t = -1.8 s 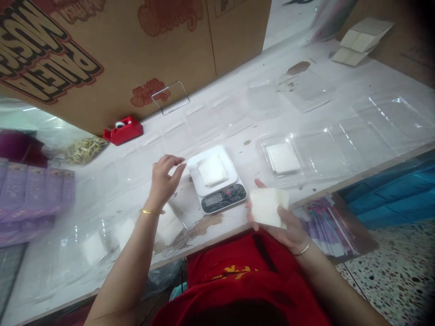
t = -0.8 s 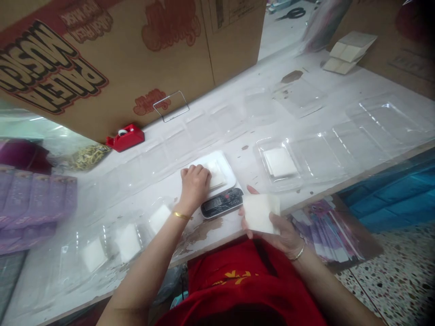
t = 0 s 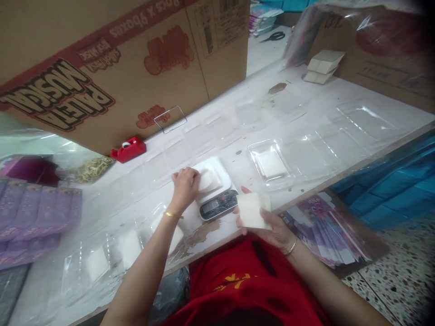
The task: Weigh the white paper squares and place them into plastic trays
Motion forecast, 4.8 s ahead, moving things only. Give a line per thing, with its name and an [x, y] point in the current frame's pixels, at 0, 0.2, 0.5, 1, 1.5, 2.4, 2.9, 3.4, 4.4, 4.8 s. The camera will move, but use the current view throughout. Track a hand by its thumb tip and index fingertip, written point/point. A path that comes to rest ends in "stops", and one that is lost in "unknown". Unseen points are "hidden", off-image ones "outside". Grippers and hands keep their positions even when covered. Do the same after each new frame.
thick stack of white paper squares: [254, 210] [250, 209] [262, 227] [260, 232] [256, 233] [223, 258] [213, 254] [230, 242] [245, 218] [247, 220]
small stack of white paper squares: [207, 181] [208, 177] [208, 177] [208, 179] [188, 189] [60, 288] [71, 268] stops
left hand: [197, 176]/[198, 179] [216, 191]/[217, 195] [272, 262]/[273, 260] [201, 177]/[200, 168] [187, 192]/[184, 193] [52, 288]/[47, 287] [183, 250]/[184, 228] [218, 240]/[226, 223] [204, 172]/[205, 170] [239, 212]/[244, 202]
right hand: [259, 209]/[242, 190] [259, 209]/[239, 193] [279, 227]/[241, 206] [273, 234]/[242, 203] [270, 235]/[241, 204] [228, 258]/[211, 226] [223, 259]/[198, 242] [229, 239]/[213, 235] [250, 218]/[231, 197] [251, 218]/[237, 222]

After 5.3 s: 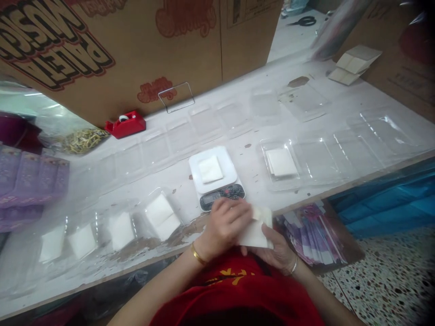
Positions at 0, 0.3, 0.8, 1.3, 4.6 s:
thick stack of white paper squares: [256, 228] [247, 218] [259, 217] [256, 219] [240, 244]
left hand: [251, 226]/[255, 215] [214, 175]/[218, 177] [191, 158]/[192, 156] [188, 167]/[190, 164] [234, 258]/[237, 228]
right hand: [259, 223]/[245, 224] [254, 220]/[233, 207] [271, 219]/[248, 189] [267, 221]/[245, 192] [243, 247]/[217, 226]

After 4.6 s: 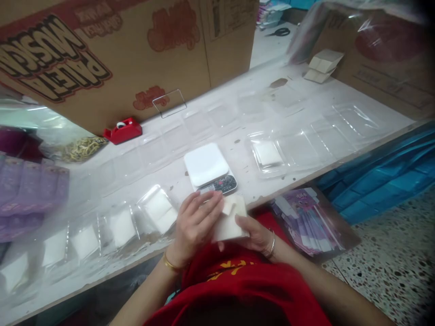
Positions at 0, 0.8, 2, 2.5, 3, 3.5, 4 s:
thick stack of white paper squares: [230, 218] [243, 188] [252, 213] [238, 206] [223, 199] [262, 200] [311, 195]
small stack of white paper squares: hidden [216, 168] [205, 160] [208, 166] [202, 167] [260, 138] [314, 133]
left hand: [225, 228]/[227, 204] [206, 159]/[208, 161] [241, 206]/[245, 199] [202, 169]/[199, 163] [196, 171]/[199, 170] [253, 139]/[251, 137] [304, 143]/[305, 136]
right hand: [233, 219]/[211, 209] [244, 187]/[232, 171] [254, 210]/[235, 216] unknown

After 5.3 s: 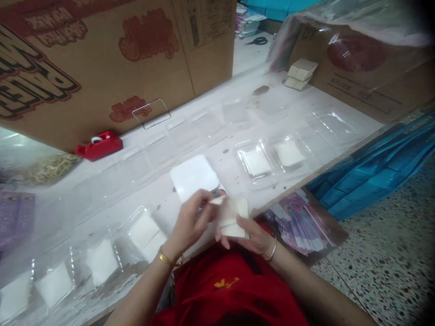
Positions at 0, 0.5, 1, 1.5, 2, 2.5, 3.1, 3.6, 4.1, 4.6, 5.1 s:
thick stack of white paper squares: [235, 220] [240, 214] [255, 216] [243, 212] [239, 213] [232, 209] [246, 208] [243, 213] [239, 215] [236, 214] [244, 229]
small stack of white paper squares: [221, 203] [193, 179] stops
left hand: [209, 203]/[213, 204] [187, 172]/[187, 167] [170, 171]/[172, 171] [200, 181]/[203, 173] [227, 209]/[235, 195] [196, 182]/[198, 184] [173, 173]/[174, 172] [181, 178]/[182, 177] [193, 179]/[193, 184] [189, 180]/[190, 185] [245, 263]/[246, 261]
right hand: [237, 215]/[215, 216] [246, 213]/[229, 191] [263, 213]/[243, 192] [251, 211]/[231, 192] [244, 207]/[225, 214] [235, 204]/[216, 200] [255, 203]/[235, 186] [261, 208]/[231, 191] [249, 209]/[227, 193] [244, 204]/[225, 194] [253, 228]/[227, 214]

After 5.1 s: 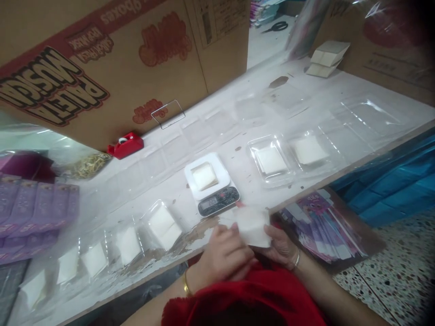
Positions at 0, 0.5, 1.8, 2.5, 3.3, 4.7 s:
thick stack of white paper squares: [254, 227] [252, 223] [252, 235] [255, 232] [254, 236] [298, 220]
small stack of white paper squares: [204, 176] [206, 175] [204, 176] [205, 175] [207, 176] [332, 127]
left hand: [253, 259]/[254, 258] [203, 177]/[203, 179] [194, 175]/[195, 168] [199, 172]/[197, 168] [232, 230]/[238, 224] [324, 127]/[317, 127]
right hand: [263, 226]/[237, 211] [259, 218]/[237, 199] [252, 234]/[233, 210] [255, 230]/[236, 208] [265, 217]/[234, 206] [305, 217]/[276, 192]

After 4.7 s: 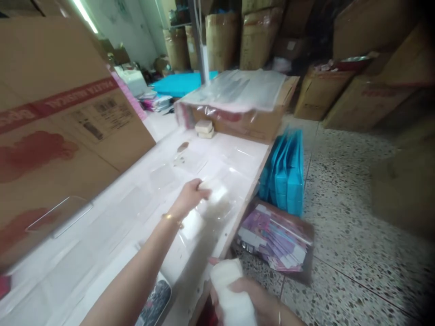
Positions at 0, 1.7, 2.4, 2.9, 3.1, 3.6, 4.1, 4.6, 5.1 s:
thick stack of white paper squares: [231, 292] outside outside outside outside outside outside outside outside
small stack of white paper squares: [214, 190] [237, 189] stops
small stack of white paper squares: hidden hidden [162, 325] [137, 319] [126, 296] [118, 295] stops
left hand: [210, 192]/[207, 193] outside outside outside/[122, 321] [111, 292]/[115, 291] outside outside [88, 307]/[81, 295] [74, 322]/[80, 312]
right hand: [231, 288]/[209, 262] outside outside/[148, 315] outside outside/[149, 314] outside outside outside/[163, 318] outside/[166, 320]

